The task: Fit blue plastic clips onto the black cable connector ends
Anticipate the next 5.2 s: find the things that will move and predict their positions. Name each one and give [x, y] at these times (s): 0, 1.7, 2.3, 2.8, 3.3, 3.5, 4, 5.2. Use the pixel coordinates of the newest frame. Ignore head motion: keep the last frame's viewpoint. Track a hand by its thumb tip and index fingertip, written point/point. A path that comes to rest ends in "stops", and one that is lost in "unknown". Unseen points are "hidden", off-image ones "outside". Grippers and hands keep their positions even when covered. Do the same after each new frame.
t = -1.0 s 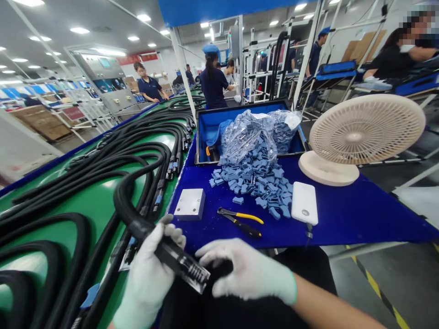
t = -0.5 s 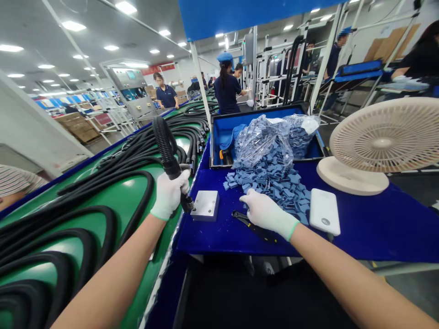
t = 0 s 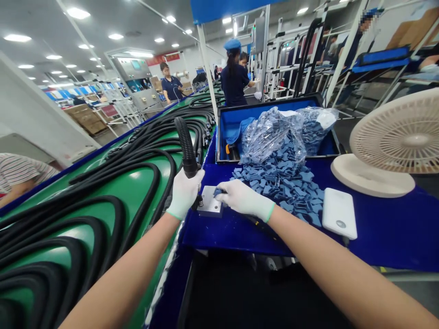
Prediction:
black corrugated hose with connector: hidden [91, 231] [144, 251] [150, 235] [155, 230] [157, 228] [167, 223] [168, 235]
yellow and black pliers: [261, 225] [261, 225] [257, 219] [234, 226] [234, 227] [235, 228] [238, 227] [267, 218]
left hand: [205, 171]/[202, 168] [111, 238]/[119, 237] [205, 242]/[205, 234] [215, 215]/[213, 206] [219, 218]/[219, 210] [225, 205]/[227, 191] [230, 204]/[231, 191] [244, 235]/[258, 232]
right hand: [218, 197]/[221, 199] outside/[160, 283] [265, 230]/[269, 227] [240, 240]/[218, 241] [243, 240]/[237, 242] [242, 238]/[242, 238] [239, 231]/[242, 230] [251, 255]/[243, 212]

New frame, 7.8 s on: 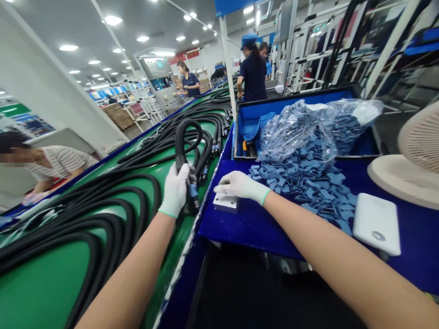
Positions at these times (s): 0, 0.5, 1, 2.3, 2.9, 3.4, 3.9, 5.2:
black corrugated hose with connector: [180, 154] [160, 221] hidden hidden hidden hidden hidden hidden
black corrugated hose with connector: hidden hidden [128, 220] [166, 222] [168, 221] [180, 217] [179, 213] [179, 183]
yellow and black pliers: [286, 218] [286, 218] [286, 218] [249, 223] [249, 224] [248, 221] [278, 217] [278, 217]
blue plastic clip: [193, 190] [156, 262] hidden hidden hidden hidden hidden hidden
left hand: [190, 169]/[191, 168] [149, 270]/[148, 255] [144, 233]/[147, 234] [226, 210]/[224, 203] [238, 197]/[244, 187] [246, 200]/[244, 187] [245, 200]/[243, 182] [210, 197]/[210, 193]
right hand: [216, 191]/[221, 192] [221, 193]/[219, 193] [186, 323]/[173, 267] [247, 242]/[237, 239] [255, 232]/[249, 226] [249, 228]/[253, 230] [265, 246]/[258, 213] [248, 214]/[244, 206]

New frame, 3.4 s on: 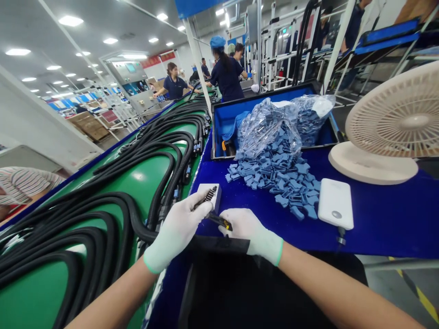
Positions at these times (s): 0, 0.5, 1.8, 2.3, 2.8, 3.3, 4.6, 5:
black corrugated hose with connector: [143, 232] [141, 227] [142, 195] [151, 150] [160, 151] [166, 152] hidden hidden
yellow and black pliers: [224, 223] [252, 214] stops
blue plastic clip: hidden hidden hidden hidden [220, 178] [190, 188] hidden hidden
left hand: [213, 203]/[214, 190] [212, 203]/[212, 186] [178, 205]/[179, 201] [183, 166]/[183, 162] unknown
right hand: [224, 230]/[227, 231] [235, 246]/[229, 214] [220, 216]/[218, 209] [224, 182]/[225, 179] [221, 185]/[214, 182] [190, 194]/[198, 196] outside/[140, 285] [214, 309]/[207, 287]

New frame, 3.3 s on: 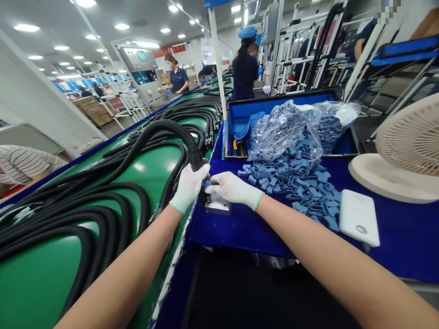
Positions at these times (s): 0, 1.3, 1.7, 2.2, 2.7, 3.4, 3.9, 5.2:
black corrugated hose with connector: hidden hidden [163, 227] [176, 232] [163, 223] [165, 220] [176, 217] [183, 240]
yellow and black pliers: [273, 218] [273, 218] [273, 218] [273, 218] [260, 221] [244, 233] [246, 232] [273, 220]
right hand: [208, 190]/[215, 192] outside/[159, 284] [249, 322]/[237, 294] [260, 274]/[260, 264] [270, 231]/[265, 232] [260, 244]/[242, 242] [253, 243]/[247, 233] [260, 249]/[253, 207]

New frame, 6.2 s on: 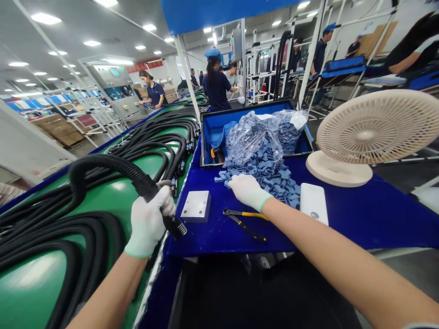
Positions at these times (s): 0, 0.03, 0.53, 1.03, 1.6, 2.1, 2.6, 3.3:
black corrugated hose with connector: [130, 172] [130, 169] [143, 160] [159, 158] [131, 163] [134, 213] [134, 213] hidden
black corrugated hose with connector: hidden hidden hidden hidden hidden [105, 312] [64, 247] [128, 254]
blue plastic clip: hidden hidden [221, 176] [181, 195] [150, 202] [135, 257] [135, 257] hidden
left hand: [171, 184]/[172, 180] [171, 184]/[172, 180] [176, 175]/[177, 172] [184, 177]/[183, 175] [156, 182]/[156, 187] outside/[101, 313] [47, 230]/[62, 238] [190, 239]/[192, 232]
right hand: [236, 185]/[234, 187] [236, 184]/[234, 187] [227, 183]/[227, 181] [184, 202]/[190, 202] [180, 202]/[188, 202] [187, 202]/[187, 203] outside/[119, 301] [242, 233]/[245, 227]

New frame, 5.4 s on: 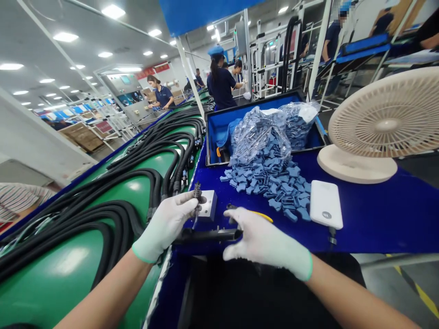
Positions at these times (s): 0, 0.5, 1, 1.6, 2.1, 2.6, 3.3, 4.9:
black corrugated hose with connector: [139, 232] [141, 240] [144, 247] [145, 253] [160, 224] [132, 174] [160, 161] [134, 232]
blue plastic clip: hidden hidden hidden hidden hidden hidden [200, 198] [127, 281]
left hand: [200, 198]/[205, 194] [215, 232]/[225, 222] [213, 247]/[229, 237] [221, 252]/[230, 250] [220, 242]/[218, 240] [170, 185]/[170, 186] [184, 179]/[185, 179] [104, 284]/[113, 277]
right hand: [227, 247]/[222, 219] [222, 241]/[219, 226] [224, 262]/[213, 220] [229, 266]/[218, 220] [228, 248]/[225, 222] [240, 188]/[240, 189] [199, 202]/[200, 202] [174, 240]/[173, 239]

